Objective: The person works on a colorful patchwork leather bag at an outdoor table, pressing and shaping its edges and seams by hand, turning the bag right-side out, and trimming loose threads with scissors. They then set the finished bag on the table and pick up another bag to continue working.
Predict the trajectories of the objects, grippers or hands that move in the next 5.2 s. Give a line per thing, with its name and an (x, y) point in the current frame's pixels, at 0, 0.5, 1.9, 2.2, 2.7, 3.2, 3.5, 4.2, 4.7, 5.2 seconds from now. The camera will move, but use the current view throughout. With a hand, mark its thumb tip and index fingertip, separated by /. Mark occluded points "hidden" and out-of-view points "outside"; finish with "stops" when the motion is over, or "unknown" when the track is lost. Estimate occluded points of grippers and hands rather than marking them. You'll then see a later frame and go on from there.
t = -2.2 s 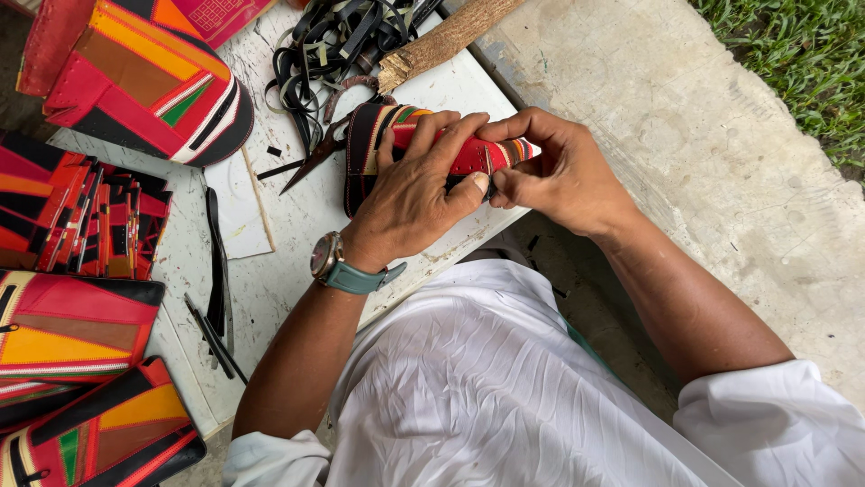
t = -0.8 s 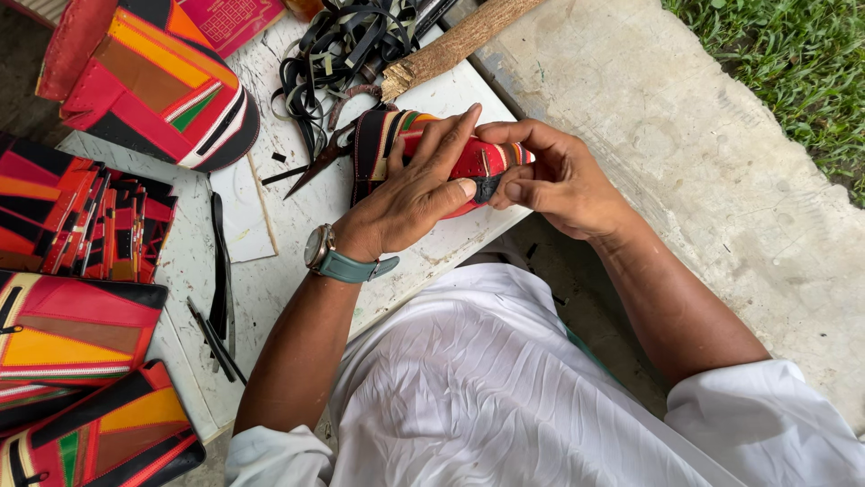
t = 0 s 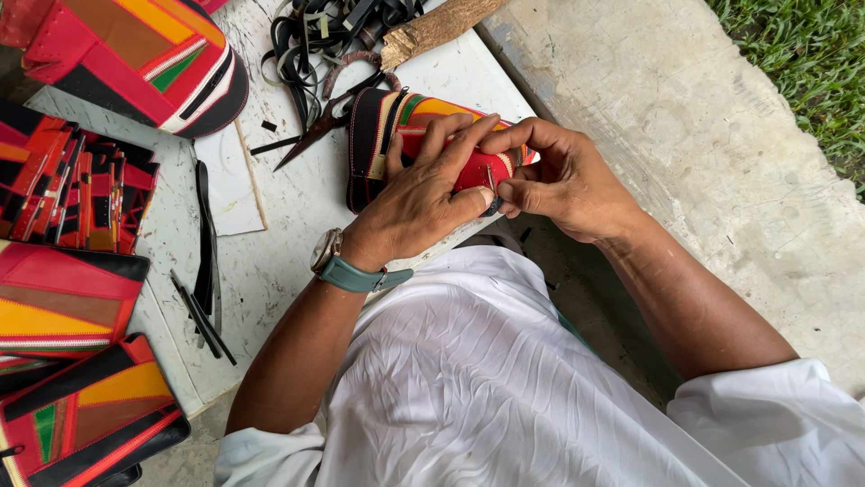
patchwork leather bag with red bottom: (435, 146) (435, 146) (437, 146) (442, 135) (436, 141) (439, 138) (433, 137) (440, 147) (469, 128) (494, 92)
left hand: (486, 201)/(487, 115) (480, 197)/(492, 111) (485, 192)/(479, 108) (497, 212)/(465, 92) (478, 193)/(473, 107) (484, 188)/(483, 105) (457, 190)/(442, 120) (470, 204)/(458, 95) (474, 162)/(485, 80) (507, 137)/(501, 100)
right hand: (499, 188)/(491, 155) (497, 191)/(487, 157) (512, 172)/(495, 145) (512, 154)/(499, 131) (519, 158)/(499, 128) (493, 173)/(483, 136) (535, 137)/(513, 96) (506, 183)/(495, 119) (510, 173)/(523, 90) (532, 139)/(532, 96)

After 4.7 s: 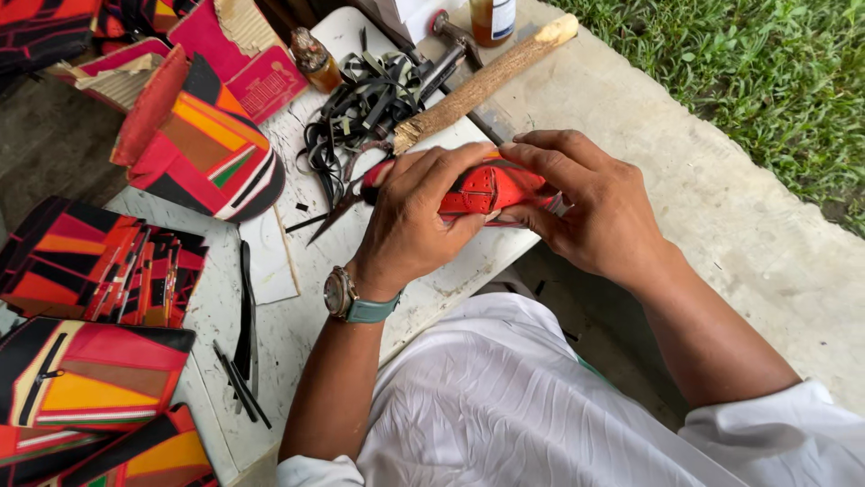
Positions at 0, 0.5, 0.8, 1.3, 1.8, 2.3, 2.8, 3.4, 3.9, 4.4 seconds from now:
patchwork leather bag with red bottom: (473, 187) (490, 159) (496, 148) (513, 137) (516, 139) (511, 145) (513, 144) (510, 138) stops
left hand: (480, 213)/(481, 150) (506, 192)/(496, 164) (507, 178)/(502, 122) (514, 170)/(514, 117) (512, 158)/(521, 106) (526, 170)/(534, 113) (540, 168)/(543, 116) (522, 157)/(525, 100) (531, 163)/(527, 98) (520, 164)/(511, 88)
right hand: (510, 218)/(511, 154) (526, 191)/(521, 159) (532, 170)/(522, 128) (549, 149)/(538, 118) (555, 160)/(542, 133) (558, 168)/(553, 142) (561, 166)/(563, 136) (558, 158)/(553, 124) (547, 159)/(557, 122) (543, 160)/(543, 115)

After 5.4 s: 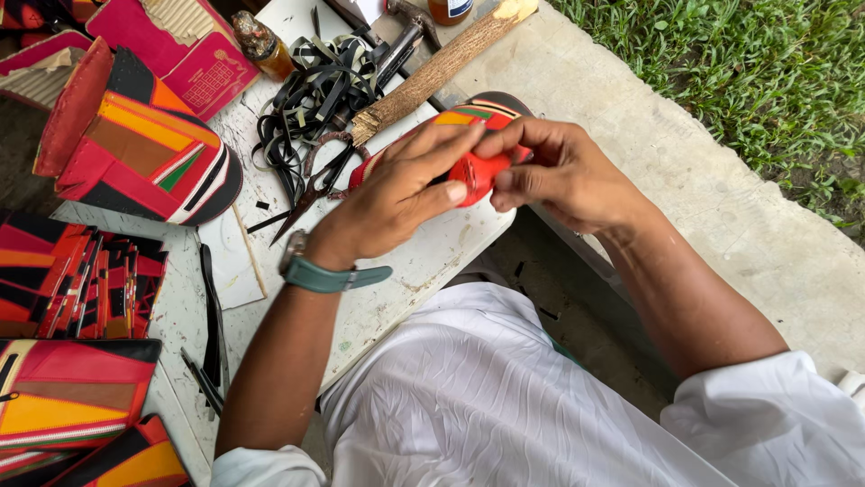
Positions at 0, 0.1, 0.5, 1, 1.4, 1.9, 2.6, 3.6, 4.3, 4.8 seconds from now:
patchwork leather bag with red bottom: (459, 152) (467, 163) (453, 179) (449, 194) (455, 195) (447, 181) (463, 163) (474, 151) (478, 118) (470, 110)
left hand: (464, 192)/(479, 130) (455, 228)/(462, 146) (461, 239)/(435, 164) (455, 257)/(461, 189) (457, 264)/(471, 192) (454, 240)/(445, 174) (498, 229)/(494, 158) (490, 203)/(496, 144) (502, 143)/(502, 63) (523, 139)/(534, 59)
right hand: (501, 181)/(486, 154) (495, 208)/(480, 181) (492, 223)/(473, 193) (486, 256)/(469, 226) (483, 270)/(468, 234) (491, 228)/(477, 192) (516, 222)/(512, 189) (520, 210)/(507, 174) (523, 133)/(528, 110) (531, 119)/(544, 97)

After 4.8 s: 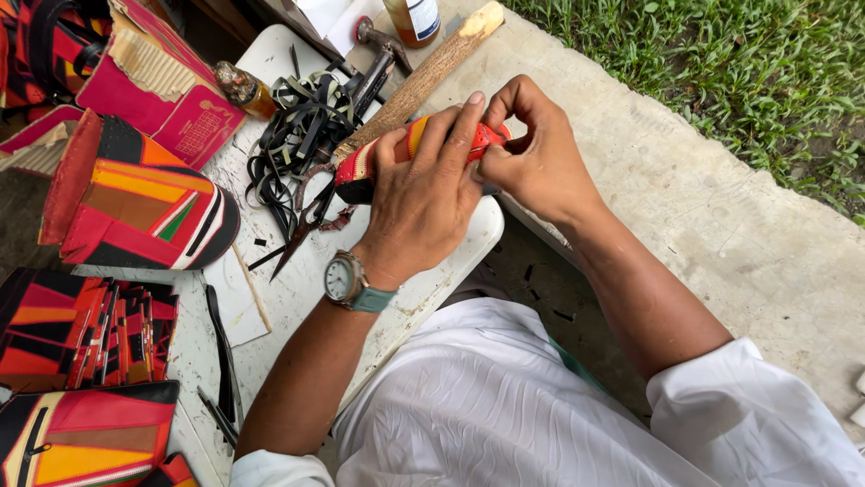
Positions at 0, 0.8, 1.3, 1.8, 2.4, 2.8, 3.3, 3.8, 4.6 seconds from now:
patchwork leather bag with red bottom: (422, 149) (416, 152) (402, 165) (402, 169) (377, 141) (391, 147) (388, 166) (355, 172) (266, 232)
left hand: (477, 172)/(473, 94) (443, 165)/(433, 94) (420, 181)/(418, 114) (429, 189)/(431, 144) (356, 106)/(344, 49) (377, 116)/(375, 56) (379, 134)/(378, 81) (298, 248)/(240, 174) (221, 268)/(195, 240)
right hand: (487, 148)/(497, 125) (452, 144)/(466, 128) (450, 166)/(448, 148) (446, 180)/(459, 166) (386, 93)/(387, 76) (412, 108)/(407, 88) (411, 190)/(409, 135) (427, 113)/(416, 80) (349, 272)/(322, 236)

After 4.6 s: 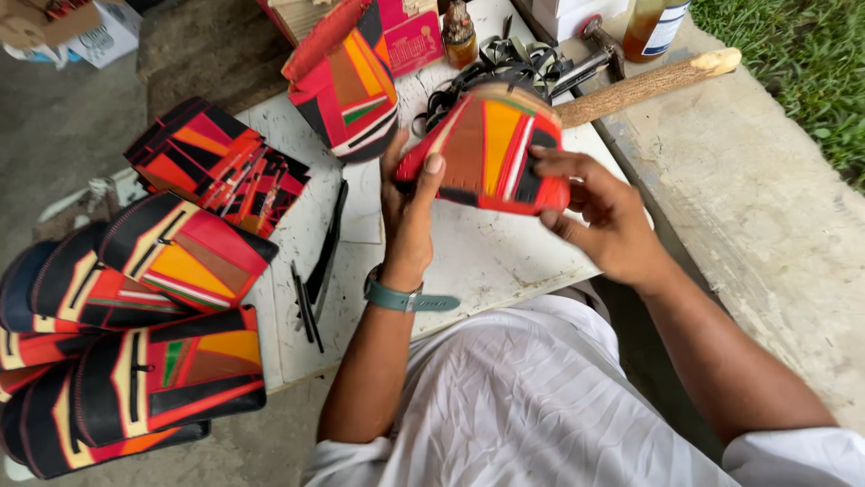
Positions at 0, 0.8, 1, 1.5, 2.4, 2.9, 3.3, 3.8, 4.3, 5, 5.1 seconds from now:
patchwork leather bag with red bottom: (487, 152) (499, 158) (487, 162) (486, 198) (553, 197) (517, 203) (506, 202) (500, 207) (500, 207) (479, 158) (467, 161)
short black leather strip: (406, 181) (406, 181) (406, 181) (406, 181) (406, 181) (406, 181) (400, 165) (447, 179) (661, 176) hidden hidden
left hand: (431, 165)/(409, 134) (493, 233)/(490, 211) (526, 221)/(531, 208) (455, 284)/(456, 257) (330, 227)/(323, 217) (381, 170)/(383, 167) (395, 178)/(384, 172) (434, 187)/(411, 161) (440, 239)/(407, 206) (438, 86)/(417, 112) (429, 90)/(427, 106)
right hand: (546, 217)/(542, 176) (539, 208)/(556, 128) (550, 184)/(546, 115) (545, 244)/(524, 205) (630, 236)/(596, 216) (594, 257)/(550, 232) (588, 260)/(544, 228) (505, 193)/(512, 181) (655, 155)/(665, 144) (572, 192)/(577, 180) (587, 199)/(586, 195)

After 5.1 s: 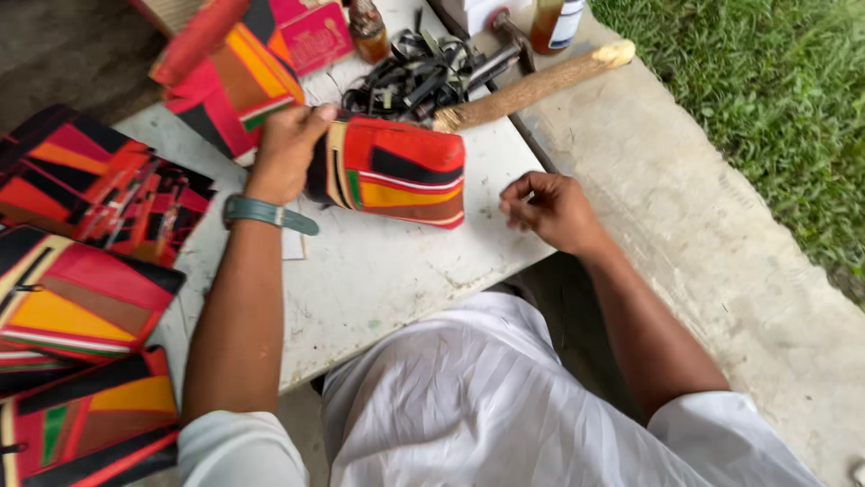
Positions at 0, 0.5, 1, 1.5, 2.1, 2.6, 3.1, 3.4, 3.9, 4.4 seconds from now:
patchwork leather bag with red bottom: (388, 169) (418, 168) (488, 212) (394, 215) (352, 225) stops
bunch of long black leather strips: (140, 303) (140, 303) (140, 303) (140, 303) (109, 318) (91, 334) (112, 318) (74, 351) (109, 339) (132, 336)
left hand: (339, 99)/(340, 115) (355, 97)/(360, 105) (195, 162)/(186, 156) (211, 276)/(201, 282) (219, 333)/(207, 331) (236, 309)/(221, 310) (253, 258)/(253, 242) (228, 245)/(194, 209) (238, 345)/(230, 350) (154, 340)/(158, 342)
right hand: (507, 200)/(505, 196) (522, 237)/(533, 164) (537, 203)/(558, 178) (446, 213)/(466, 182) (257, 346)/(217, 324) (298, 319)/(279, 321) (292, 257)/(281, 259) (288, 271)/(278, 270) (282, 292)/(227, 291) (276, 290)/(240, 292)

